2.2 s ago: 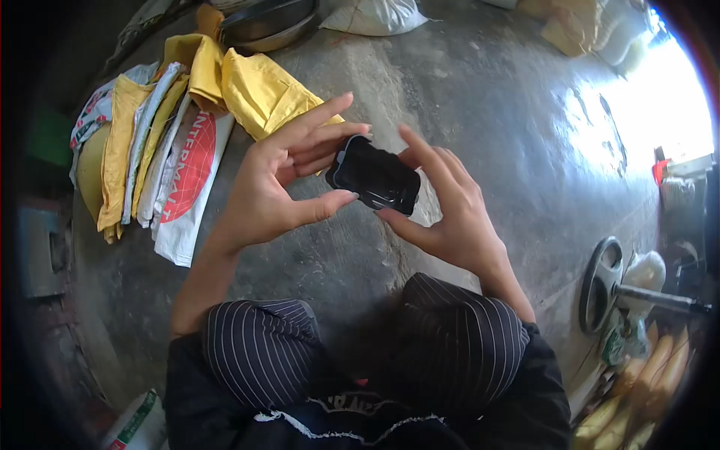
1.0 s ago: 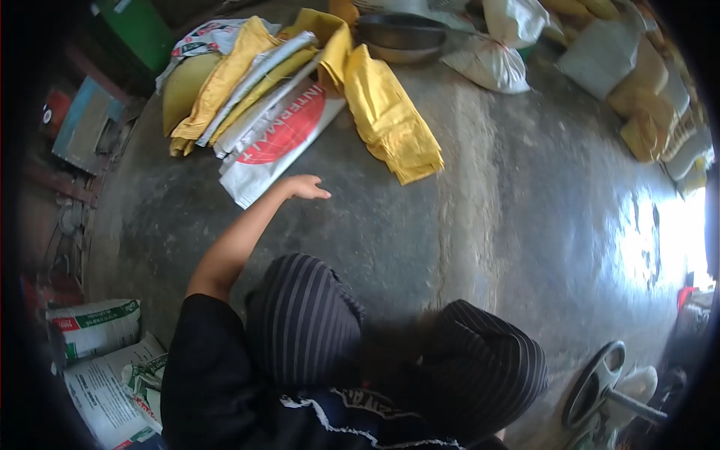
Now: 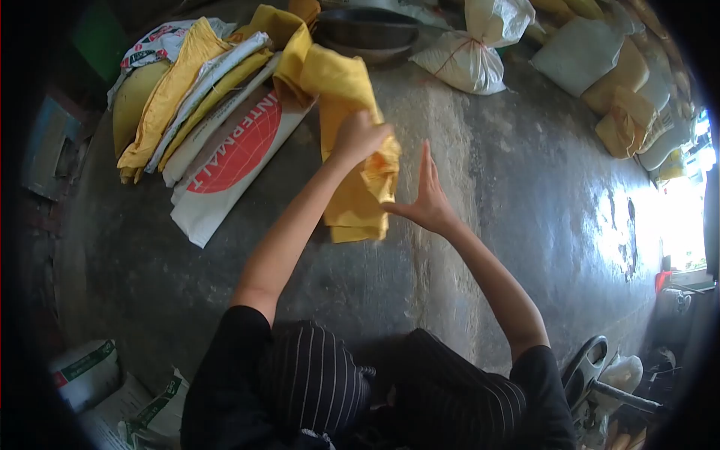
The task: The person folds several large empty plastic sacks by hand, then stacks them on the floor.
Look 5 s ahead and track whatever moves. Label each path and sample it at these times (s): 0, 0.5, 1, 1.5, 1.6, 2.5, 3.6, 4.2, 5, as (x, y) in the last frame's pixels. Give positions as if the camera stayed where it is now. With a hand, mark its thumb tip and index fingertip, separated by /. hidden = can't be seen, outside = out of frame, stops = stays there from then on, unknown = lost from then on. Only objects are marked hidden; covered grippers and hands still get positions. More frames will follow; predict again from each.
yellow URAE plastic sack: (356, 152) (421, 227) (409, 242) (420, 249) (419, 249) (391, 247) (376, 235) (363, 230) (331, 245)
left hand: (388, 126)/(375, 130) (360, 255)/(345, 232) (299, 254)/(284, 241) (358, 292)/(361, 256) (348, 281)/(338, 245) (246, 254)/(240, 242) (237, 236)/(238, 233) (235, 202)/(238, 210) (236, 205)/(241, 207)
right hand: (393, 192)/(432, 142) (479, 276)/(477, 268) (500, 302)/(499, 303) (491, 299)/(505, 303) (496, 297)/(508, 300) (503, 296)/(507, 296) (523, 291)/(519, 291) (511, 291)/(507, 297) (445, 182)/(452, 165)

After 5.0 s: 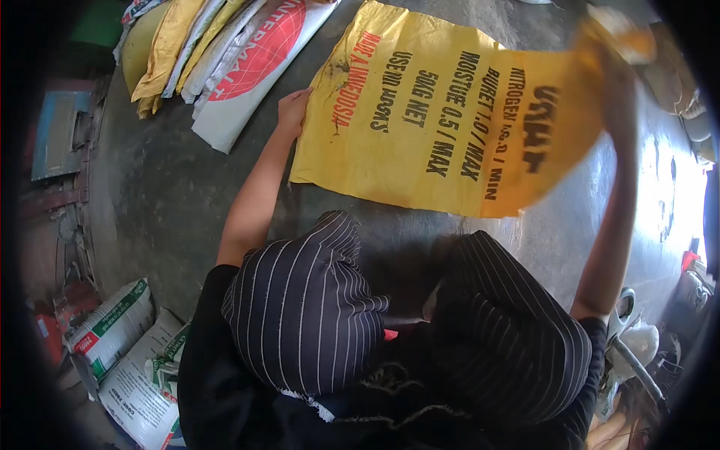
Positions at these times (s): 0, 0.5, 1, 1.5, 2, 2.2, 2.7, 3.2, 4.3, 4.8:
yellow URAE plastic sack: (450, 121) (425, 104) (420, 106) (444, 114) (460, 94) (473, 109) (463, 126) (466, 128) (453, 129) (450, 127)
left hand: (310, 88)/(314, 91) (297, 83)/(328, 96) (332, 116)/(320, 107) (315, 134)/(343, 122) (330, 94)/(324, 107) (333, 105)/(328, 120) (352, 106)/(342, 119) (349, 108)/(347, 110) (387, 132)/(379, 102) (384, 131)/(375, 102)
right hand: (597, 66)/(595, 55) (328, 163)/(338, 131) (473, 141)/(480, 116) (506, 162)/(492, 142) (520, 142)/(517, 150) (536, 156)/(530, 162) (526, 173)/(520, 180) (532, 166)/(526, 173) (464, 146)/(476, 125) (488, 156)/(505, 138)

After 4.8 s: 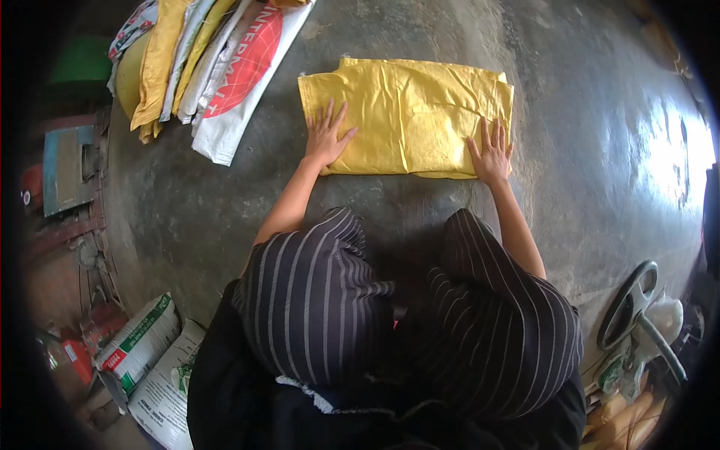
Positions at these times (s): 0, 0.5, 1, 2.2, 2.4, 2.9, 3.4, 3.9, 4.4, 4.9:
yellow URAE plastic sack: (408, 118) (406, 113) (540, 120) (599, 174) stops
yellow URAE plastic sack: outside outside outside outside hidden (497, 71) (503, 77) (489, 74) (416, 114) (401, 115)
left hand: (357, 130)/(345, 102) (303, 113)/(290, 94) (281, 83)/(271, 66) unknown
right hand: (469, 139)/(486, 118) (488, 143)/(501, 147) (570, 194)/(564, 198) (475, 100)/(520, 61) (571, 9)/(557, 18) (620, 41)/(603, 48) (532, 111)/(553, 108) (598, 147)/(593, 146) (583, 184)/(585, 186) (525, 135)/(523, 137)

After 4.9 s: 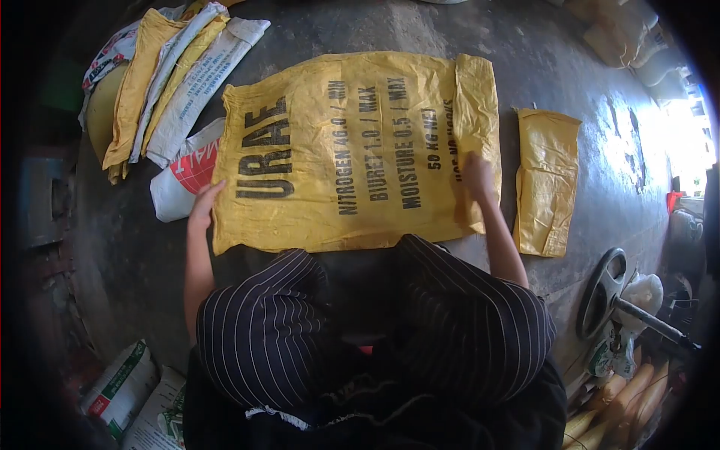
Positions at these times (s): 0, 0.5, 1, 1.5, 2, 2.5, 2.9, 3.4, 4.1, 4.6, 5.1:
yellow URAE plastic sack: (354, 154) (289, 164) (354, 142) (376, 136) (381, 139) (371, 128) (368, 131) (365, 132) (370, 121) (360, 136) (359, 140)
left hand: (223, 182)/(229, 182) (46, 163)/(70, 137) (440, 45)/(423, 51) (451, 176)/(444, 147) (350, 39)/(327, 8) (321, 33)/(299, 39) (341, 76)/(333, 44) (330, 99)/(323, 72) (331, 110)/(313, 80) (327, 184)/(314, 154) (304, 223)/(305, 197)
right hand: (469, 159)/(468, 161) (495, 156)/(491, 155) (461, 170)/(461, 169) (470, 175)/(469, 175) (435, 184)/(457, 161) (434, 182)/(444, 161) (427, 152)/(437, 128) unknown

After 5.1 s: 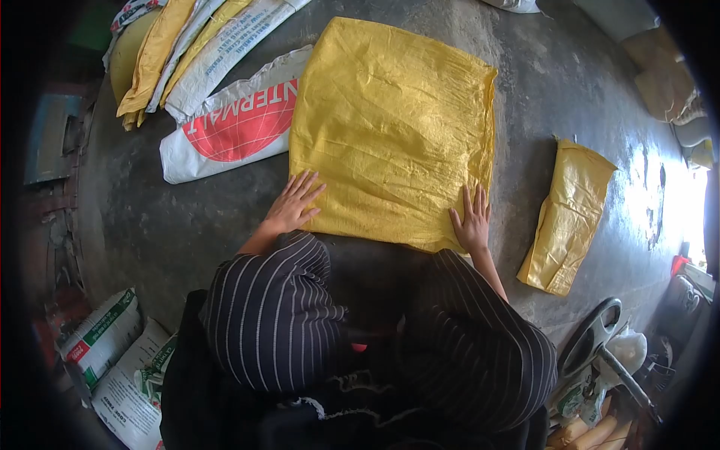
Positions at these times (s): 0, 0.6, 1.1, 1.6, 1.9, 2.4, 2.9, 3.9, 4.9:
yellow URAE plastic sack: (394, 135) (402, 137) (408, 114) (408, 126) (417, 108) (419, 120) (416, 123) (436, 137) (574, 224)
left hand: (318, 209)/(324, 183) (305, 150)/(327, 131) (296, 110)/(299, 118) (310, 117)/(286, 101) (318, 83)/(304, 77) (317, 91)/(297, 74) (372, 62)/(380, 40) (327, 93)/(319, 99) (362, 161)/(367, 159)
right hand: (454, 210)/(468, 188) (491, 182)/(472, 162) (490, 174)/(484, 178) (493, 183)/(485, 182) (496, 167)/(495, 167) (489, 176)/(504, 178) (469, 134)/(487, 118) (490, 170)/(488, 181) (567, 285)/(567, 280)

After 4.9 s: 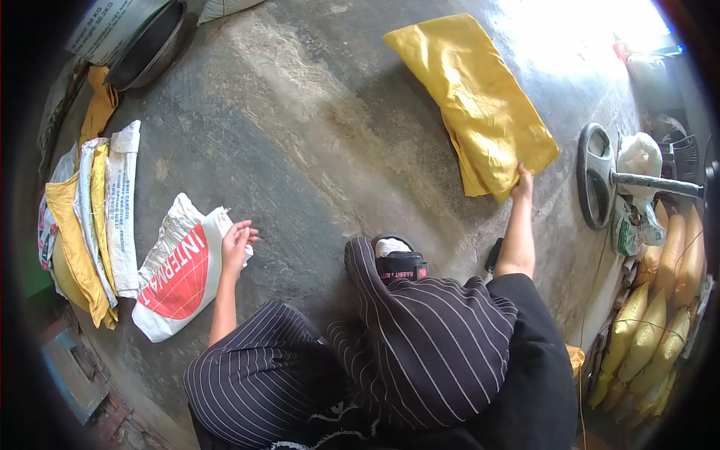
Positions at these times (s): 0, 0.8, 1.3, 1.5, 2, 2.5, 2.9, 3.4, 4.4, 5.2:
yellow URAE plastic sack: (478, 103) (514, 15) (498, 113) (508, 115) (498, 108) (494, 113) stops
white sack with red INTERMALT logo: (183, 270) (183, 270) (183, 270) (183, 270) (186, 282) (187, 282) (179, 286) (201, 301) (267, 162) (258, 170)
left hand: (247, 229)/(251, 222) (260, 240)/(260, 233) (259, 245)/(259, 239) (258, 246)/(259, 241) (203, 270)/(174, 272) (195, 262)/(166, 267) (202, 249)/(198, 242) (142, 399)/(139, 405) (286, 269)/(268, 261) (173, 303)/(166, 302)
right hand: (523, 160)/(520, 155) (581, 24)/(579, 17) (524, 178)/(518, 172) (514, 178)/(509, 177) (511, 177)/(510, 175) (304, 198)/(301, 195) (258, 228)/(259, 226) (199, 229)/(211, 230) (365, 164)/(380, 164) (401, 153)/(414, 149)

